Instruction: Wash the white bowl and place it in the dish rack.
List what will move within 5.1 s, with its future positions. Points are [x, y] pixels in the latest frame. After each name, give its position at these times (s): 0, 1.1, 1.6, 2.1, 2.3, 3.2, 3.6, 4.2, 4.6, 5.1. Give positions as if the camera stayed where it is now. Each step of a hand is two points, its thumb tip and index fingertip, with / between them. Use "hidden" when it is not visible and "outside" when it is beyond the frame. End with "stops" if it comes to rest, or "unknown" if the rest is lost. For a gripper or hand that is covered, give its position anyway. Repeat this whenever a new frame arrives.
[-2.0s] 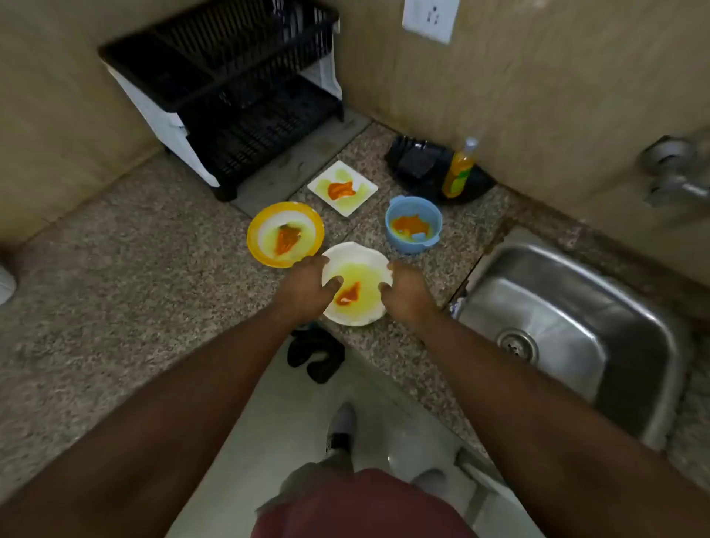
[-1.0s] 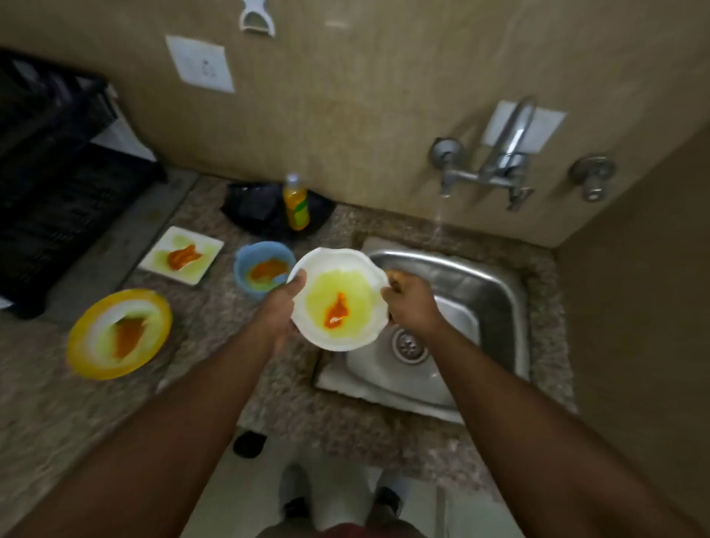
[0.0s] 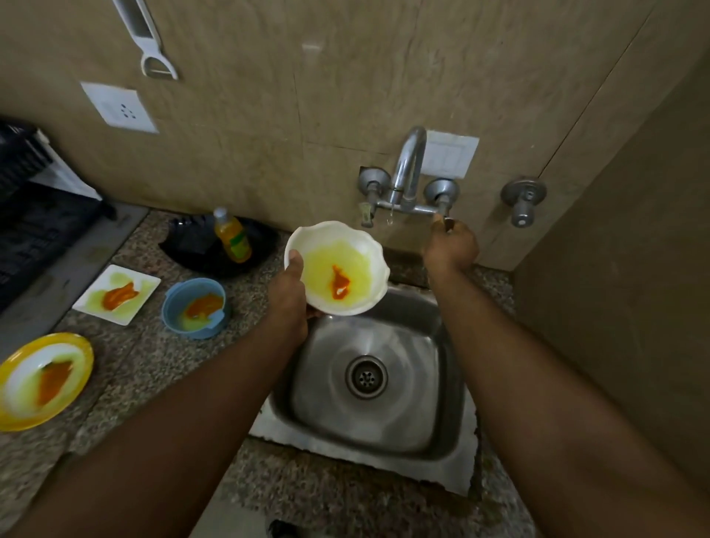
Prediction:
white scalloped bowl: [336, 268] [341, 278] [359, 276] [344, 273] [333, 269] [337, 273] [325, 274] [331, 284] [333, 282] [331, 277]
left hand: [297, 252]/[311, 261] [317, 261]/[314, 256] [334, 262]/[329, 256] [320, 257]/[315, 252] [309, 249]/[303, 245] [312, 280]/[313, 268] [308, 275]/[304, 267] [317, 286]/[311, 281] [317, 289]/[314, 278] [320, 286]/[315, 275]
right hand: [438, 215]/[433, 229] [366, 270]/[361, 257] [446, 219]/[439, 234] [384, 251]/[376, 262] [371, 268]/[363, 257] [377, 262]/[377, 249] [356, 295]/[351, 274] [349, 306]/[359, 320] [347, 299]/[339, 286] [346, 303]/[354, 278]

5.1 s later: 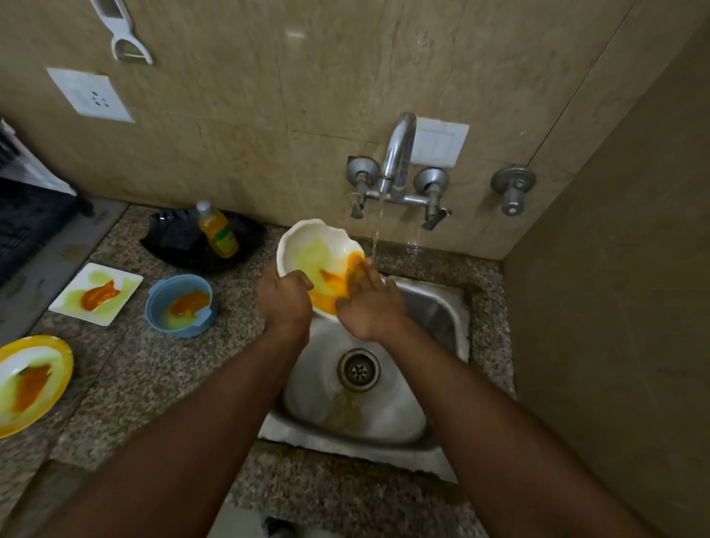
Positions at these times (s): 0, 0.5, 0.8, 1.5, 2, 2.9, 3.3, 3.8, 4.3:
white scalloped bowl: [322, 270] [318, 272] [318, 271] [319, 266] [320, 276] [329, 272] [333, 267] [348, 279] [357, 276]
left hand: [311, 280]/[306, 268] [299, 284]/[294, 272] [302, 291]/[294, 275] [305, 291]/[299, 273] [301, 295]/[294, 281] [311, 290]/[308, 272] [314, 290]/[308, 267] [362, 296]/[304, 283] [349, 268]/[312, 275]
right hand: [338, 296]/[345, 270] [359, 285]/[358, 282] [353, 289]/[347, 290] [336, 265]/[359, 255] [323, 297]/[352, 285] [340, 271]/[369, 265] [353, 277]/[374, 264] [377, 283]/[383, 277] [375, 287]/[384, 271]

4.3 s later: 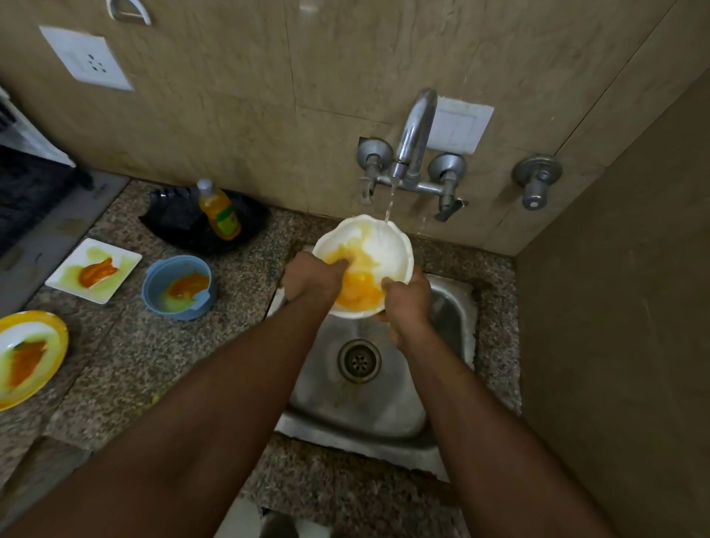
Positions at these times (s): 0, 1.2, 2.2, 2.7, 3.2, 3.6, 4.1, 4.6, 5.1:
white scalloped bowl: [363, 266] [377, 281] [360, 281] [374, 286] [368, 276] [350, 304] [346, 301] [342, 285] [342, 271]
left hand: [354, 258]/[316, 263] [389, 300]/[369, 273] [373, 318]/[367, 305] [388, 303]/[373, 267] [334, 276]/[344, 230] [321, 306]/[325, 287] [333, 306]/[325, 283] [324, 301]/[321, 271] [324, 288]/[322, 274]
right hand: [381, 279]/[392, 263] [407, 292]/[408, 270] [391, 285]/[397, 273] [383, 308]/[397, 290] [386, 278]/[383, 281] [370, 303]/[390, 286] [329, 312]/[357, 295] [327, 298]/[357, 279] [344, 276]/[370, 243]

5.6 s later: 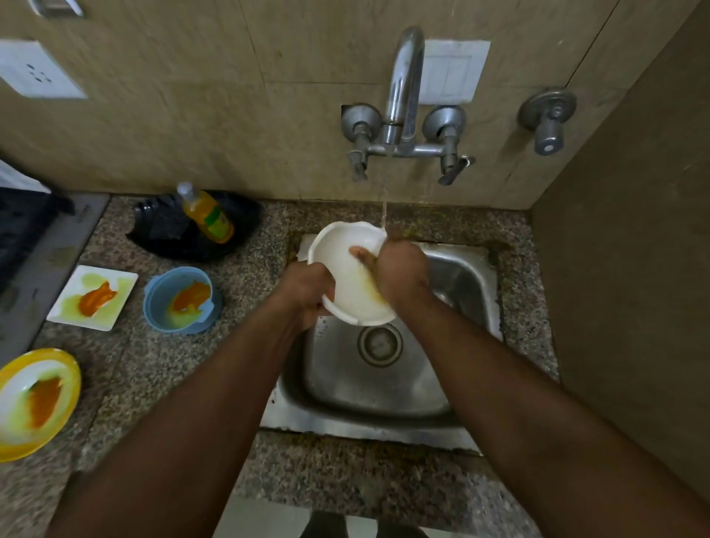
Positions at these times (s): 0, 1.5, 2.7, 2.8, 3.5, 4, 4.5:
white scalloped bowl: [354, 273] [374, 272] [377, 268] [379, 267] [386, 237] [400, 250] [387, 234]
left hand: [329, 290]/[338, 272] [341, 250]/[334, 239] [395, 286]/[383, 253] [396, 283]/[380, 243] [390, 269]/[358, 247] [370, 237]/[372, 258] [393, 268]/[381, 263]
right hand: [356, 246]/[392, 246] [402, 270]/[397, 243] [415, 266]/[411, 250] [414, 269]/[411, 251] [428, 237]/[434, 217] [443, 251]/[451, 231] [383, 256]/[439, 236]

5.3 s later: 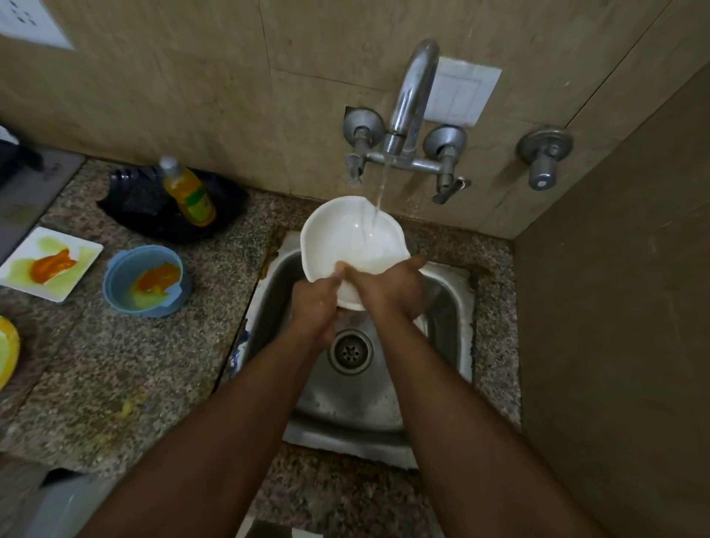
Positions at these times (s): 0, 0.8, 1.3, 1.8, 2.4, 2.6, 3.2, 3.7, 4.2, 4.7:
white scalloped bowl: [354, 251] [347, 252] [343, 266] [394, 267] [374, 246] [362, 245] [369, 274] [350, 289] [338, 281] [346, 275]
left hand: [344, 273]/[341, 275] [330, 277]/[322, 266] [329, 288]/[324, 276] [383, 223]/[369, 252] [360, 288]/[353, 246] [344, 282]/[337, 236] [355, 264]/[344, 270] [351, 250]/[369, 258] [342, 223]/[360, 226] [348, 206]/[351, 246]
right hand: [344, 260]/[405, 265] [337, 292]/[363, 263] [371, 270]/[369, 248] [425, 255]/[423, 225] [406, 251]/[414, 236] [384, 251]/[386, 251] [396, 269]/[394, 256] [352, 277]/[358, 249] [351, 246]/[343, 221] [365, 228]/[355, 214]

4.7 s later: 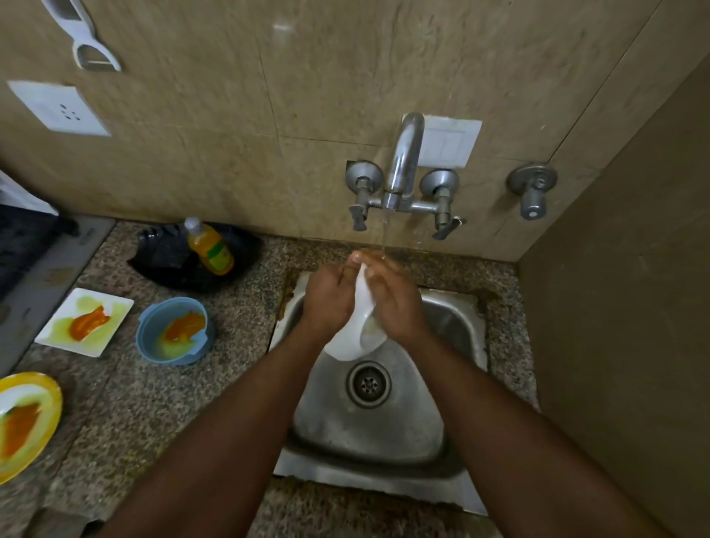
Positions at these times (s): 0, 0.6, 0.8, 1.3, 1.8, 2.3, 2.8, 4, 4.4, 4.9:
left hand: [356, 251]/[362, 286] [333, 266]/[350, 293] [357, 259]/[367, 277] [334, 257]/[347, 276] [326, 273]/[342, 278] [349, 268]/[357, 279] [357, 282]/[368, 287] [352, 285]/[357, 282] [336, 307]/[341, 295] [363, 287]/[366, 284]
right hand: [373, 269]/[363, 256] [375, 250]/[375, 277] [355, 251]/[358, 273] [387, 256]/[376, 267] [377, 244]/[374, 265] [359, 254]/[352, 240] [371, 262]/[369, 249] [362, 275]/[360, 250] [386, 250]/[381, 272] [367, 257]/[360, 246]

